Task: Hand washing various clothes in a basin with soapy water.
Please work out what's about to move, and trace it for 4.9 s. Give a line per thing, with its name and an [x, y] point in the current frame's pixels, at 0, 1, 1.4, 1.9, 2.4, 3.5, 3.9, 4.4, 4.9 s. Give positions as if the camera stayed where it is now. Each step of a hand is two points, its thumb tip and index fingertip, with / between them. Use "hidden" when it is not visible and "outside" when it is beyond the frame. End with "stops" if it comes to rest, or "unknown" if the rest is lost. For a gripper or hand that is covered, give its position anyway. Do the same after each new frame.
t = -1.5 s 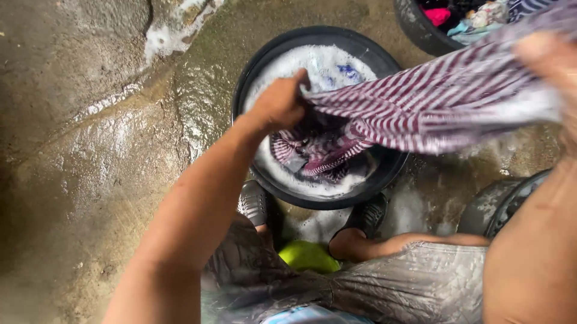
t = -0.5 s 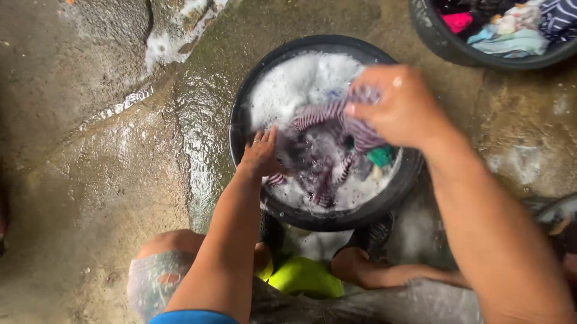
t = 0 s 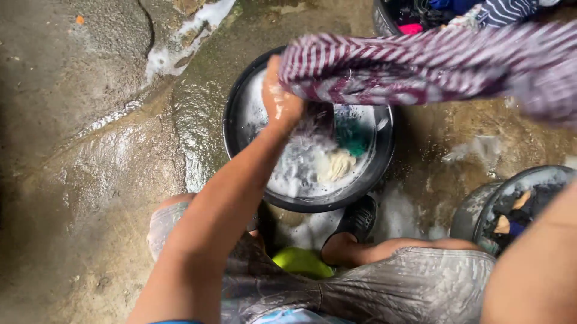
maroon and white striped garment: [415, 67] [287, 75] [303, 90] [316, 80] [307, 138] [389, 75] hidden hidden hidden
teal green garment: [353, 140] [353, 140] [353, 140] [353, 140] [353, 140] [353, 140] [353, 140] [353, 140] [326, 150]
left hand: [310, 71]/[302, 68] [224, 43]/[251, 24] [275, 54]/[284, 35] [254, 70]/[276, 14] [316, 77]/[332, 99] [290, 52]/[323, 81] [319, 88]/[326, 101] [318, 112]/[300, 102] [315, 128]/[300, 113]
right hand: [520, 57]/[518, 47] [366, 75]/[339, 70] [370, 78]/[325, 67] [384, 92]/[360, 77] [312, 182]/[308, 151] [480, 61]/[439, 48] outside [358, 98]/[360, 95] [326, 159]/[329, 151]

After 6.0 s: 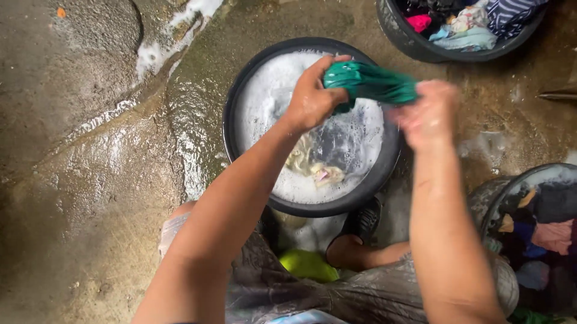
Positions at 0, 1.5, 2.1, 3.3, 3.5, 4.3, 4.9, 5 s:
teal green garment: [368, 83] hidden hidden hidden hidden outside stops
royal blue patterned garment: [351, 103] [351, 103] [351, 103] [324, 133] [324, 127] [380, 61] [335, 99] [333, 101]
left hand: [348, 100]/[348, 74] [334, 78]/[327, 77] [330, 119]/[311, 107] [276, 126]/[283, 103] [297, 134]/[295, 104] [345, 90]/[350, 58] [336, 68]/[319, 74] [328, 59]/[324, 73]
right hand: [421, 80]/[411, 81] outside [336, 157]/[339, 144] [353, 129]/[364, 111] [323, 164]/[326, 147] [438, 81]/[424, 81] [378, 80]/[359, 79] [364, 86]/[354, 89]

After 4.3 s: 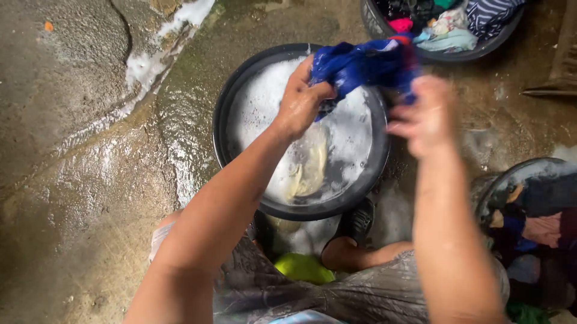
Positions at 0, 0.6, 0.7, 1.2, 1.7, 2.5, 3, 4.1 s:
royal blue patterned garment: [365, 66] [325, 102] [323, 103] [340, 161] [483, 20] [446, 26] stops
pale blue garment: hidden hidden hidden hidden hidden [314, 160] [298, 168] [307, 109]
left hand: [333, 94]/[336, 63] [322, 73]/[307, 79] [315, 65]/[312, 79] [346, 134]/[345, 136] [365, 114]/[342, 87] [303, 132]/[288, 114] [298, 153]/[289, 130] [320, 92]/[308, 63]
right hand: [420, 83]/[407, 83] [364, 83]/[346, 83] [350, 90]/[342, 93] [299, 213]/[311, 212] [445, 57]/[481, 27] [327, 150]/[327, 144] [314, 167]/[316, 173] [337, 99]/[304, 101]

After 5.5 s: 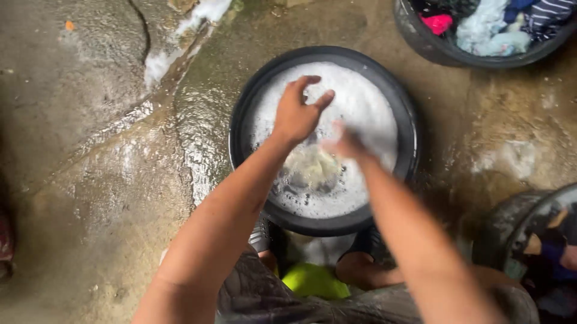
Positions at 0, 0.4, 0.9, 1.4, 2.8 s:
cream garment: [312, 166] [313, 167] [371, 110] [347, 117] [448, 17]
left hand: [332, 95]/[318, 80] [303, 146]/[320, 118] [371, 129]/[370, 107] [337, 72]/[336, 79] [357, 102]/[339, 93]
right hand: [323, 146]/[336, 119] [327, 149]/[325, 146] [398, 100]/[379, 95] [370, 101]/[368, 106] [400, 131]/[408, 109]

